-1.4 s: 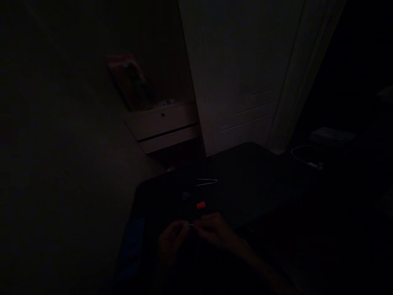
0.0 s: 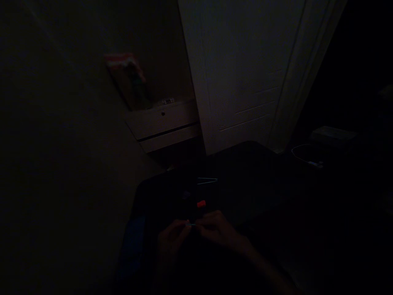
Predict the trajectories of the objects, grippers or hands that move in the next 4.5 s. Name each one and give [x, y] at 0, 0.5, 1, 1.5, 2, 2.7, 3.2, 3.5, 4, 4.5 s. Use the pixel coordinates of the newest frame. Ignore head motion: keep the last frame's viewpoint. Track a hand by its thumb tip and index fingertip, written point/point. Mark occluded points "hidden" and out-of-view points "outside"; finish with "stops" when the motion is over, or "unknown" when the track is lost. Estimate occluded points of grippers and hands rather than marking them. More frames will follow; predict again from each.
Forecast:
left hand: [191, 227]/[189, 226] [189, 224]/[188, 226] [189, 224]/[187, 225] [184, 221]/[183, 222] [185, 222]/[182, 221] [191, 229]/[186, 224] [187, 223]/[182, 222] stops
right hand: [195, 228]/[196, 237] [195, 228]/[197, 237] [194, 227]/[197, 238] [196, 222]/[192, 225] [194, 222]/[188, 222] [191, 226]/[189, 225] [196, 219]/[196, 228] [195, 222]/[192, 231] [197, 230]/[189, 228] [196, 229]/[189, 229]

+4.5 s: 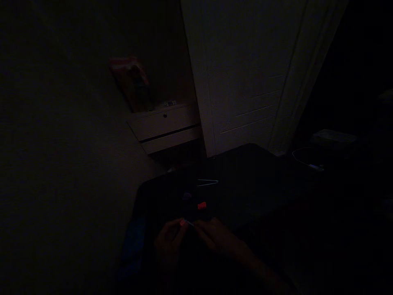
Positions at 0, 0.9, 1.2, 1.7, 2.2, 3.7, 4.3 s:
small orange plastic piece: [183, 223] [189, 227] [190, 226] [189, 228] [190, 229] [190, 228] [187, 224]
thin teal tool with a pale tip: [191, 224] [198, 226] [198, 227] [198, 227] [198, 226] [198, 227] [197, 222]
left hand: [187, 223]/[182, 221] [193, 230]/[190, 226] [194, 229]/[191, 227] [193, 231]/[191, 228] [193, 232]/[190, 227] [193, 229]/[190, 227] [190, 225]/[187, 222]
right hand: [197, 230]/[190, 230] [202, 226]/[199, 230] [202, 228]/[198, 233] [202, 226]/[199, 232] [202, 226]/[199, 231] [202, 227]/[199, 233] [202, 222]/[198, 227]

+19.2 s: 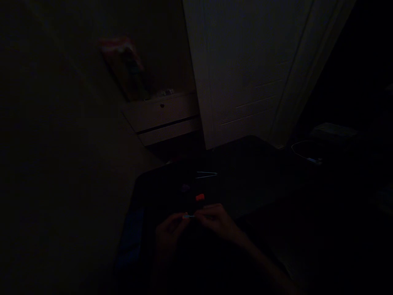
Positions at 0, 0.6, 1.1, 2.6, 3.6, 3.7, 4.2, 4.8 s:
right hand: [195, 216]/[192, 221] [196, 217]/[192, 221] [196, 215]/[193, 219] [195, 220]/[188, 215] stops

